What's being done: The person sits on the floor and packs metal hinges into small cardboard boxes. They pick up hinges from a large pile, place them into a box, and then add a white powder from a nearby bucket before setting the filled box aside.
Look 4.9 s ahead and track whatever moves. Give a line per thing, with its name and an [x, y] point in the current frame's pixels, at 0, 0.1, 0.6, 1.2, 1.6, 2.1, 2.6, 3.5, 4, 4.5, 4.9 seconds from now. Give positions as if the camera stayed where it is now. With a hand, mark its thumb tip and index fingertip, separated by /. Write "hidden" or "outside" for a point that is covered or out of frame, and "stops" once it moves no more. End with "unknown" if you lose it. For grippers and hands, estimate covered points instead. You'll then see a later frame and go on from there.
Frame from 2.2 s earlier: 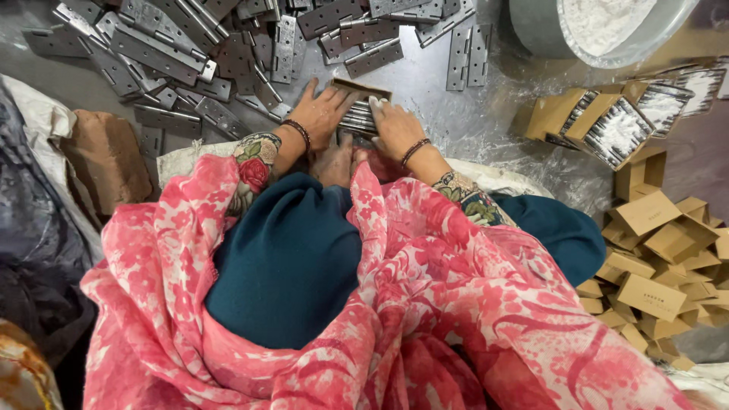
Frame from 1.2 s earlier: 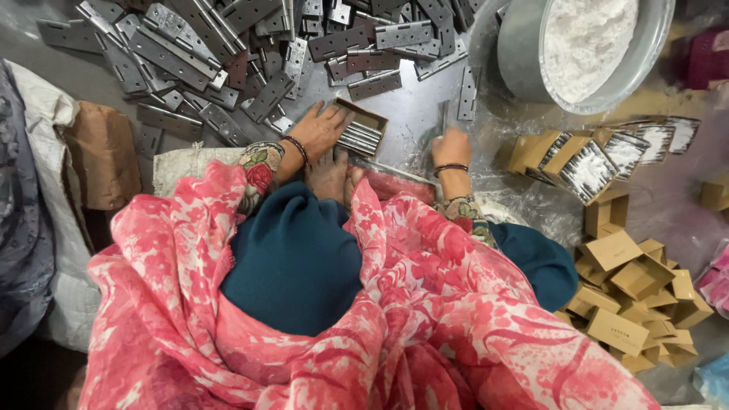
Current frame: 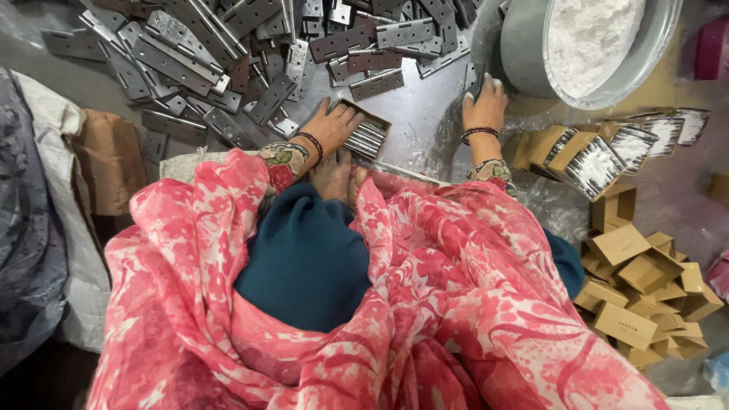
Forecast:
steel hinge: [473, 83] [469, 81] [443, 127] [369, 110] hidden hidden hidden hidden hidden hidden hidden
steel hinge: [377, 84] [377, 84] [377, 84] [377, 84] [377, 84] [415, 109] [371, 106] hidden hidden hidden hidden
steel hinge: [375, 60] [375, 60] [375, 60] [375, 60] [375, 60] [375, 60] [375, 60] [386, 94] [405, 132] [377, 128] [386, 134]
left hand: [344, 132]/[360, 113] [342, 133]/[359, 114] [343, 134]/[360, 110] [341, 138]/[353, 118] [340, 135]/[360, 109] [343, 135]/[359, 108] [341, 135]/[355, 113] [349, 118]/[352, 104] stops
right hand: [464, 97]/[483, 75] [459, 100]/[482, 77] [437, 144]/[445, 135] [383, 126]/[382, 123] [387, 115]/[382, 109] [412, 124]/[425, 108] [384, 119]/[383, 110] [398, 115]/[405, 90] [413, 143]/[421, 133] [401, 149]/[400, 136] [406, 151]/[408, 140]

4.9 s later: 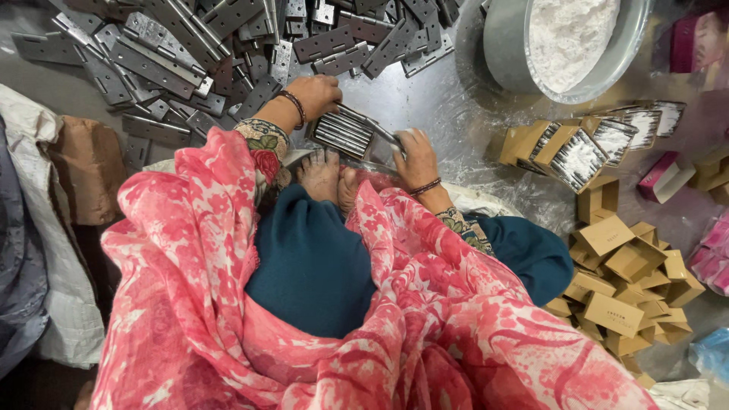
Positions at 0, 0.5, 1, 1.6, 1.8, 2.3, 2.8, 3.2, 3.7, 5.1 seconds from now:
steel hinge: [376, 128] [366, 126] [360, 124] [359, 126] [356, 125] hidden hidden hidden hidden hidden
left hand: [335, 113]/[334, 103] [329, 114]/[332, 103] [337, 113]/[333, 103] [336, 115]/[341, 105] [335, 116]/[340, 108] [333, 109]/[337, 101] [333, 109]/[340, 102] [338, 120]/[342, 116] [337, 121]/[339, 117] [327, 119]/[338, 108]
right hand: [395, 147]/[397, 135] [388, 148]/[387, 135] [389, 148]/[379, 133] [386, 153]/[379, 136] [379, 145]/[371, 130] [371, 159]/[368, 146] [351, 162]/[351, 151] [352, 161]/[351, 150] [352, 160]/[352, 150] [384, 140]/[380, 125]

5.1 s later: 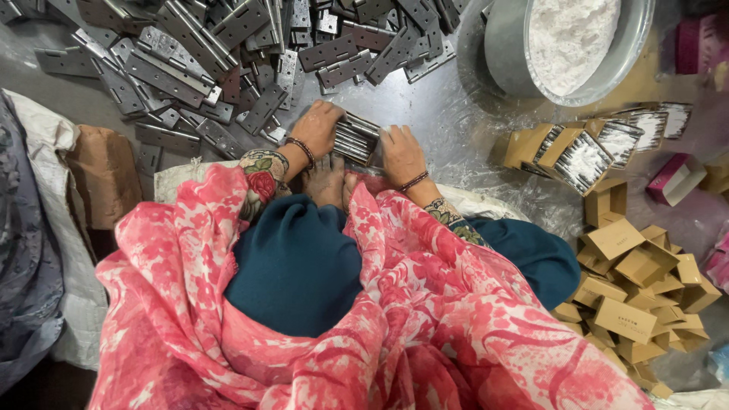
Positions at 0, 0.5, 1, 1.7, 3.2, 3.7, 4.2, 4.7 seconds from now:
small cardboard box of hinges: [355, 138] [344, 135] [346, 139] [351, 137] [403, 111] [397, 98] [498, 133] [583, 125]
left hand: [329, 126]/[340, 114] [335, 120]/[327, 106] [333, 127]/[329, 108] [336, 120]/[326, 104] [310, 132]/[330, 95] [309, 120]/[334, 85] [299, 116]/[327, 85] [296, 127]/[319, 93]
right hand: [385, 145]/[380, 130] [360, 136]/[355, 120] [373, 139]/[380, 128] [383, 134]/[388, 124] [394, 131]/[391, 116] [388, 116]/[382, 78] [471, 160]/[510, 103] [558, 147]/[600, 96]

